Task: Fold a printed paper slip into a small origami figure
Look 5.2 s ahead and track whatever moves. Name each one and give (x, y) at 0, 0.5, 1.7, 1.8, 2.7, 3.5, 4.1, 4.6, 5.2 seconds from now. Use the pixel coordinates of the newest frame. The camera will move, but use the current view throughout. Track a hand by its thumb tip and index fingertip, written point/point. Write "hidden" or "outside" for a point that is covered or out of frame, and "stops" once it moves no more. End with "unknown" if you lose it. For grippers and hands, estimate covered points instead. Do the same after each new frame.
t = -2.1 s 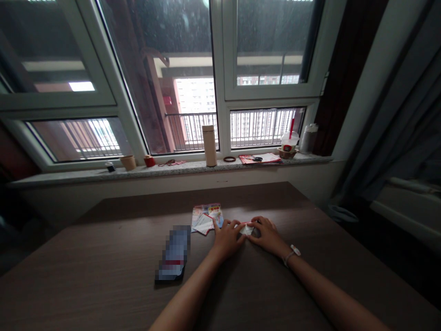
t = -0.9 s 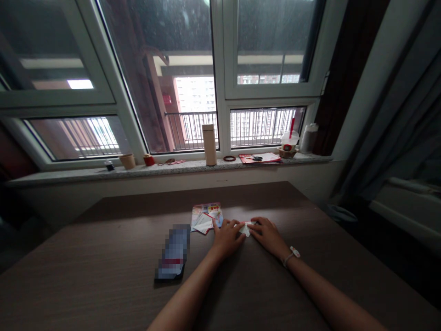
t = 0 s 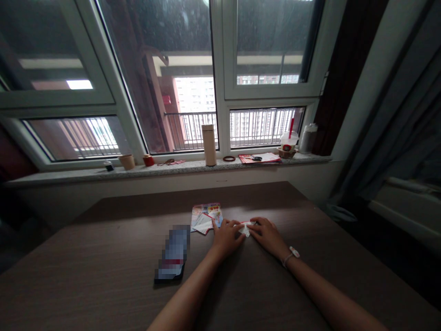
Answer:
right hand: (251, 230)/(246, 227) (251, 230)/(247, 226) (250, 233)/(247, 227) (250, 233)/(247, 227) (250, 231)/(248, 227) (253, 230)/(252, 231) (253, 234)/(251, 235) (254, 233)/(252, 234) (257, 227)/(255, 227)

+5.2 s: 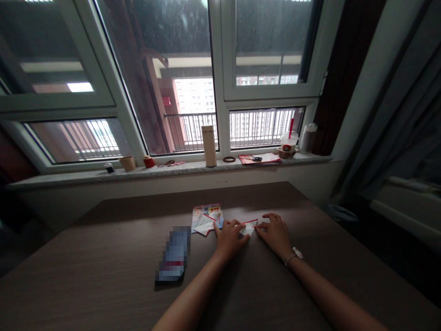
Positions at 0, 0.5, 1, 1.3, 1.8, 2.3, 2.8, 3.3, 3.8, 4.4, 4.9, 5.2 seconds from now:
right hand: (259, 228)/(256, 227) (257, 229)/(254, 228) (260, 223)/(259, 222) (262, 222)/(261, 220) (260, 221)/(258, 221) (257, 225)/(259, 223) (254, 229)/(258, 223) (251, 235)/(258, 224) (255, 227)/(258, 224) (252, 236)/(258, 224) (252, 233)/(258, 223) (253, 232)/(258, 223)

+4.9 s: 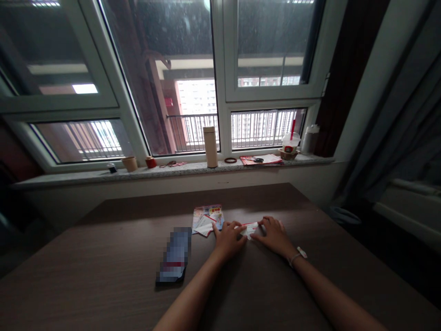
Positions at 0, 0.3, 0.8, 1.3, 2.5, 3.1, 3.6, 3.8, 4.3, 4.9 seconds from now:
right hand: (253, 235)/(258, 225) (254, 234)/(259, 224) (258, 226)/(260, 223) (260, 222)/(261, 222) (259, 224)/(261, 221) (253, 235)/(257, 221) (251, 239)/(257, 222) (253, 234)/(257, 222) (257, 228)/(260, 221) (261, 221)/(260, 220)

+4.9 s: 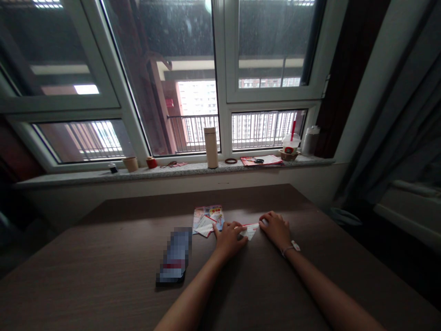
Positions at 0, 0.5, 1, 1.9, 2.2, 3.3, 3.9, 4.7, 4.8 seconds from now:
right hand: (261, 221)/(261, 221) (262, 221)/(261, 220) (259, 225)/(261, 221) (251, 238)/(258, 221) (251, 238)/(258, 221) (261, 222)/(262, 220) (262, 220)/(261, 221) (254, 227)/(251, 225) (255, 227)/(252, 226)

